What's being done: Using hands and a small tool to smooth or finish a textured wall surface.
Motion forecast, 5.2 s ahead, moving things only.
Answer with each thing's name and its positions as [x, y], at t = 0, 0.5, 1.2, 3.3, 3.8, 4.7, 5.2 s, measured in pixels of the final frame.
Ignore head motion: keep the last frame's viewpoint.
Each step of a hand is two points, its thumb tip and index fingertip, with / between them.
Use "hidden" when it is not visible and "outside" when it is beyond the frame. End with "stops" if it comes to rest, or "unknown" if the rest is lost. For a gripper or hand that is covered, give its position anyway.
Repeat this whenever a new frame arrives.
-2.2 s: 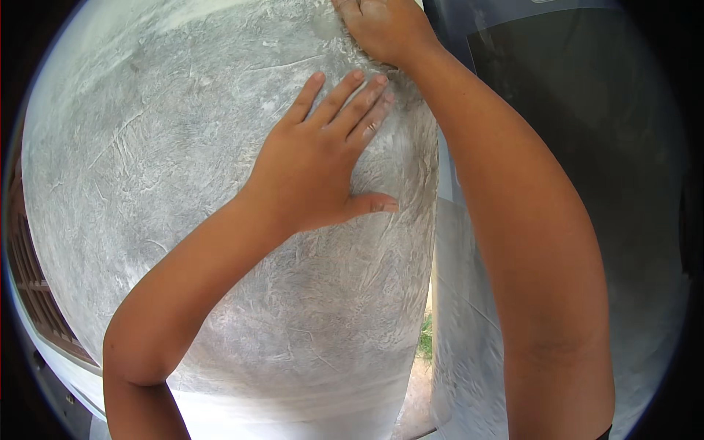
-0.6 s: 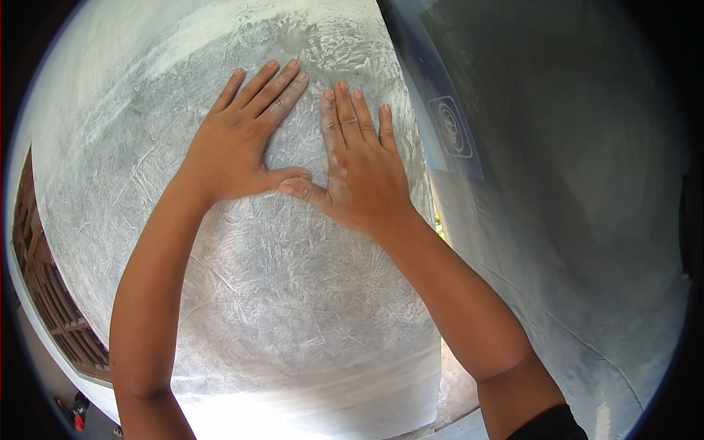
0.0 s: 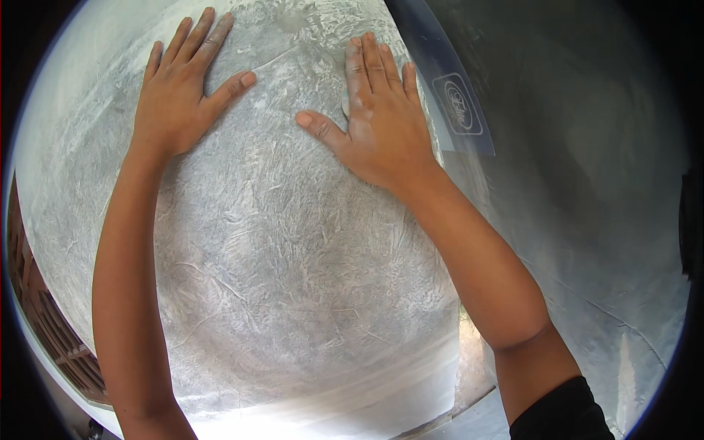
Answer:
small beige sandpaper piece: [347, 108] [358, 126] [386, 112] [352, 170] [365, 179] [367, 124] [372, 127]
right hand: [295, 140]/[354, 57] [305, 156]/[373, 72] [328, 135]/[395, 59] [315, 187]/[368, 95] [326, 195]/[372, 101] [322, 156]/[374, 67] [318, 162]/[376, 73]

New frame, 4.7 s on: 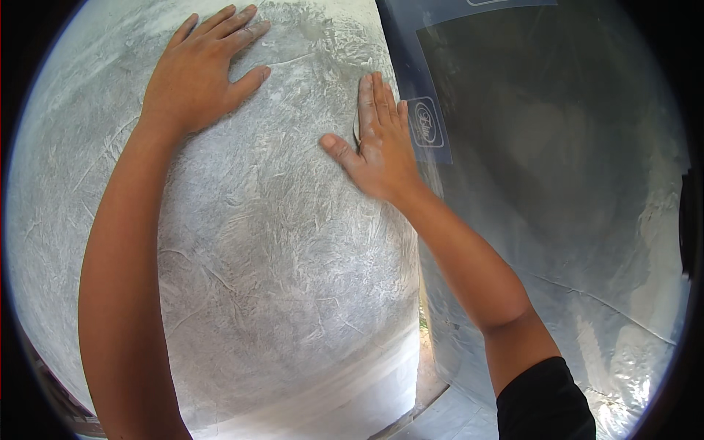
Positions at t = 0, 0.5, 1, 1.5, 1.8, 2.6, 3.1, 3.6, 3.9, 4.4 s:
small beige sandpaper piece: [357, 130] [362, 133] [332, 172] [335, 185] [331, 172] [361, 169] [360, 164] [380, 115] [353, 150] [382, 114]
right hand: [317, 153]/[369, 83] [311, 159]/[369, 89] [297, 196]/[347, 113] [304, 204]/[345, 116] [298, 198]/[344, 112] [330, 182]/[377, 110] [327, 177]/[374, 105] [333, 132]/[389, 73] [318, 166]/[368, 93] [335, 132]/[393, 75]

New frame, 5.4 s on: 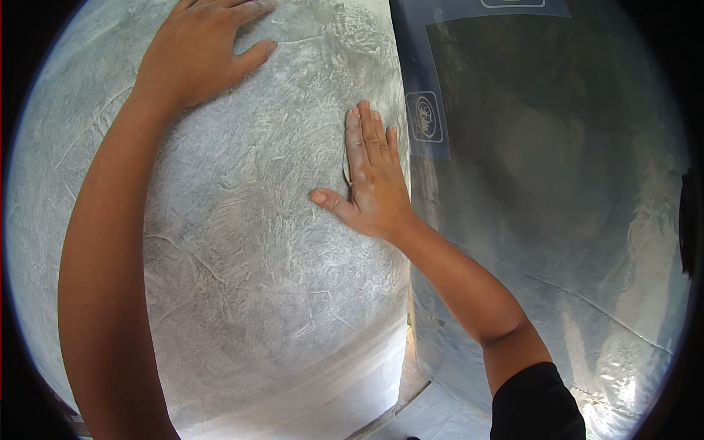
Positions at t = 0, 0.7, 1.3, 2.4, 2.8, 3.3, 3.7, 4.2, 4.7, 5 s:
small beige sandpaper piece: [348, 172] [366, 128] [366, 129] [330, 215] [336, 236] [361, 257] [363, 232] [365, 199] [366, 196] hidden
left hand: [273, 41]/[260, 4] [275, 39]/[262, 2] [275, 38]/[262, 2] [273, 40]/[260, 4] [295, 116]/[270, 55] [315, 275]/[290, 241] [324, 319]/[304, 294] [409, 285]/[366, 237] [375, 237]/[367, 212] [398, 215]/[385, 177]
right hand: [315, 178]/[369, 101] [328, 141]/[387, 81] [326, 141]/[376, 67] [305, 237]/[336, 139] [313, 255]/[346, 165] [333, 277]/[356, 200] [330, 294]/[348, 220] [352, 244]/[380, 182] [390, 265]/[421, 212] [404, 267]/[416, 213]

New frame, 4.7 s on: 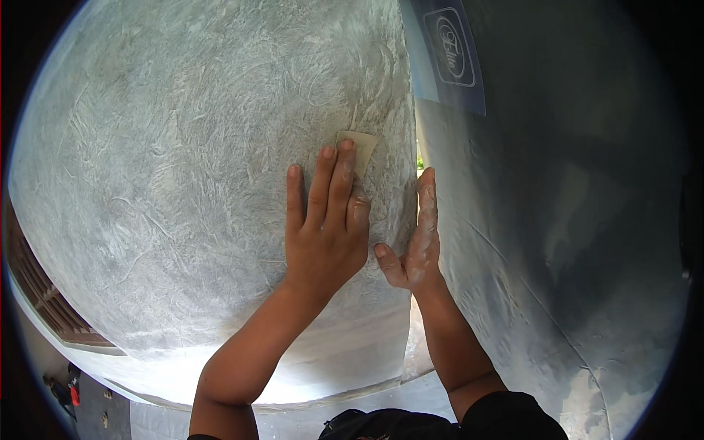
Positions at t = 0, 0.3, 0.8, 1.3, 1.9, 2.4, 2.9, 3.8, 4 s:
left hand: [361, 205]/[354, 172] [392, 183]/[378, 129] [408, 171]/[376, 114] [398, 158]/[372, 103] [400, 205]/[379, 156] [416, 225]/[404, 166] [408, 195]/[403, 134] [401, 231]/[410, 169] [401, 267]/[412, 216]
right hand: [376, 245]/[430, 184] [388, 254]/[430, 183] [435, 272]/[420, 207] [392, 269]/[417, 224] [401, 255]/[420, 228] [409, 257]/[414, 235] [394, 260]/[417, 232] [400, 265]/[413, 237] [391, 269]/[409, 239]

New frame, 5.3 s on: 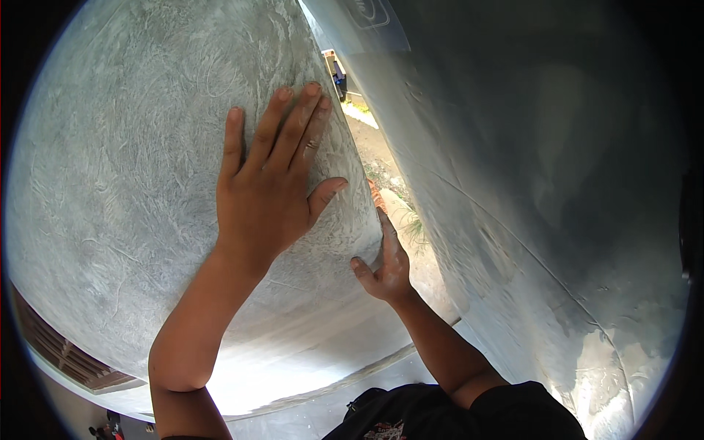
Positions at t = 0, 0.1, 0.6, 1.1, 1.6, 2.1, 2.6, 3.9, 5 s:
left hand: [352, 189]/[330, 122] [366, 220]/[351, 159] [366, 247]/[366, 196] [362, 225]/[347, 159] [356, 203]/[326, 136] [364, 224]/[344, 167] [358, 235]/[334, 170] [364, 249]/[347, 186] [362, 220]/[341, 163]
right hand: [355, 260]/[381, 212] [355, 260]/[381, 211] [352, 260]/[378, 214] [351, 261]/[380, 214] [354, 262]/[378, 215] [354, 265]/[378, 218] [356, 266]/[377, 215] [355, 294]/[375, 213] [355, 301]/[383, 212]

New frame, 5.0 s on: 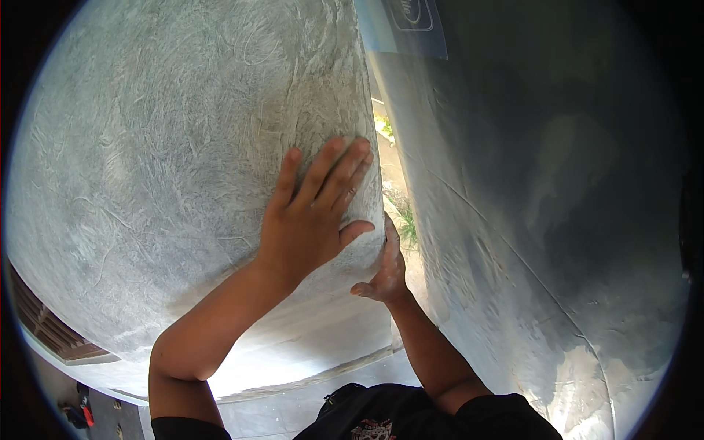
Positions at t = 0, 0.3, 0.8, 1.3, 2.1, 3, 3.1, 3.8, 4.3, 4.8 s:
small beige sandpaper piece: hidden hidden hidden [373, 175] [345, 197] [342, 188] [347, 203] [347, 204] [347, 204] [353, 207]
left hand: [369, 215]/[357, 157] [361, 206]/[342, 146] [384, 226]/[363, 184] [400, 227]/[376, 192] [395, 225]/[364, 198] [400, 215]/[369, 186] [397, 225]/[368, 199] unknown
right hand: [350, 296]/[385, 212] [348, 296]/[383, 214] [428, 243]/[385, 205] [456, 229]/[395, 194] [444, 242]/[385, 194] [454, 233]/[384, 200] [450, 234]/[380, 203] [453, 236]/[396, 192] [454, 234]/[396, 192] [451, 239]/[383, 209]

